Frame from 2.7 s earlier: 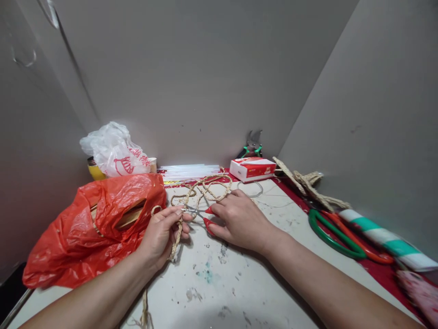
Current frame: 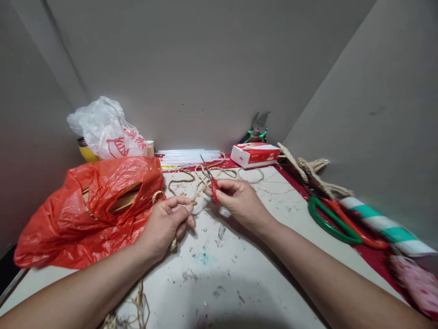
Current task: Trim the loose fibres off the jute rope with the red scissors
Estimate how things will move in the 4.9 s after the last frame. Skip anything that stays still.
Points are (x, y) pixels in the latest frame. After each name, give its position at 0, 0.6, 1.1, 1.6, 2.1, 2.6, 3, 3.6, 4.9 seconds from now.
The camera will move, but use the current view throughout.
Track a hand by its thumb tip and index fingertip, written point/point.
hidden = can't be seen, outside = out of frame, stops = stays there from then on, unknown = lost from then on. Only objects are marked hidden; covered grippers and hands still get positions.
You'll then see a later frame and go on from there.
small red-handled scissors: (211, 180) (198, 199) (198, 200) (198, 201) (198, 199) (198, 198) (207, 188) (210, 181) (213, 188)
braided jute rope: (194, 198) (177, 197) (179, 198) (179, 198) (180, 198) (181, 198) (189, 197) (201, 208) (192, 200)
left hand: (196, 205)/(192, 206) (183, 195)/(179, 194) (185, 196)/(179, 195) (184, 197)/(178, 196) (184, 196)/(180, 195) (186, 197)/(181, 195) (188, 198)/(190, 199) (202, 212)/(197, 215) (190, 201)/(187, 196)
right hand: (207, 192)/(213, 200) (206, 209)/(210, 202) (205, 209)/(212, 207) (204, 210)/(212, 210) (204, 206)/(213, 210) (205, 205)/(212, 208) (212, 196)/(225, 207) (203, 195)/(211, 203) (213, 198)/(225, 204)

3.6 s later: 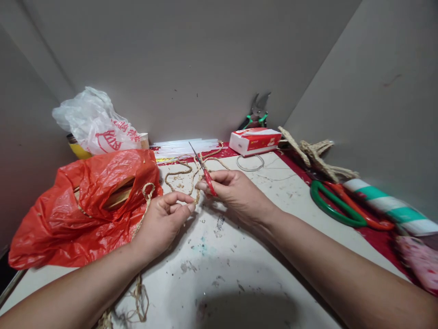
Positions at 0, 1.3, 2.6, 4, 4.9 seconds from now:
small red-handled scissors: (205, 171) (208, 178) (201, 190) (197, 190) (202, 185)
braided jute rope: (196, 200) (187, 193) (175, 187) (176, 189) (183, 191)
left hand: (197, 204)/(193, 207) (184, 193)/(182, 189) (177, 189)/(172, 186) (181, 191)/(174, 188) (188, 191)/(192, 199)
right hand: (197, 186)/(206, 194) (209, 189)/(221, 194) (209, 198)/(217, 198) (206, 198)/(214, 200) (209, 193)/(219, 197)

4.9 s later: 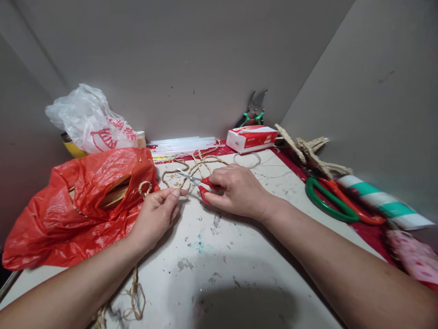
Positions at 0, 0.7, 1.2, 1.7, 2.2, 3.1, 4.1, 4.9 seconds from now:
small red-handled scissors: (198, 183) (195, 188) (194, 188) (197, 185) (193, 191) (193, 187) (195, 184) (196, 183)
left hand: (184, 189)/(188, 197) (178, 186)/(178, 194) (175, 186)/(181, 188) (174, 190)/(177, 184) (178, 189)/(174, 184) (177, 189)/(172, 185) (177, 187)/(172, 186) (177, 188)/(174, 181)
right hand: (205, 191)/(216, 195) (201, 196)/(211, 196) (201, 196)/(211, 196) (204, 193)/(213, 196) (200, 201)/(208, 194) (201, 196)/(209, 197) (201, 191)/(210, 195) (202, 192)/(215, 198)

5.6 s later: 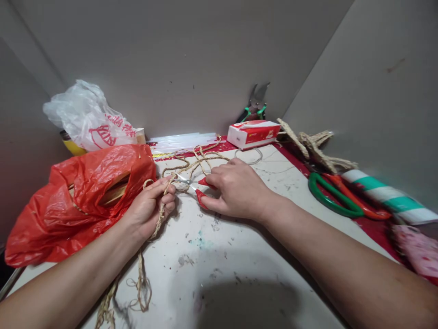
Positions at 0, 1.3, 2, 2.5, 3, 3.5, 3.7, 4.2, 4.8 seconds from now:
small red-handled scissors: (194, 186) (193, 185) (200, 170) (226, 148) (217, 151) (214, 151) (215, 151) (204, 163) (195, 183)
braided jute rope: (168, 186) (172, 190) (187, 189) (198, 185) (198, 177) (199, 183) (195, 184) (180, 184) (163, 182)
left hand: (172, 185)/(170, 182) (176, 186)/(173, 180) (188, 191)/(190, 188) (196, 197)/(199, 200) (194, 198)/(193, 188) (198, 204)/(202, 196) (194, 199)/(196, 196) (180, 187)/(182, 185) (169, 181)/(173, 179)
right hand: (201, 195)/(210, 191) (198, 195)/(211, 194) (192, 179)/(201, 190) (211, 158)/(220, 166) (206, 161)/(218, 174) (208, 164)/(216, 174) (208, 165)/(217, 175) (205, 175)/(216, 183) (202, 192)/(209, 188)

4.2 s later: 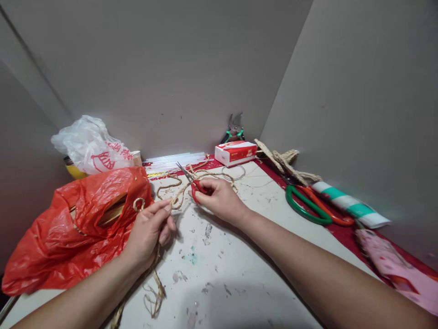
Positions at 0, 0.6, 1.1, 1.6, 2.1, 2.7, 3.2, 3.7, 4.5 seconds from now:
small red-handled scissors: (194, 183) (187, 200) (186, 202) (185, 203) (185, 204) (188, 200) (185, 202) stops
braided jute rope: (173, 202) (159, 201) (163, 200) (164, 200) (165, 200) (162, 199) (164, 202) stops
left hand: (173, 206)/(175, 203) (163, 200)/(167, 198) (168, 201)/(169, 196) (170, 203)/(168, 194) (170, 202)/(169, 195) (165, 202)/(166, 196) (168, 203)/(168, 199) (169, 204)/(166, 199) (170, 204)/(170, 203)
right hand: (195, 193)/(205, 200) (194, 209)/(200, 205) (193, 210)/(203, 212) (191, 210)/(202, 215) (190, 210)/(202, 213) (195, 208)/(204, 209) (191, 211)/(196, 204) (191, 211)/(200, 212) (193, 214)/(204, 216)

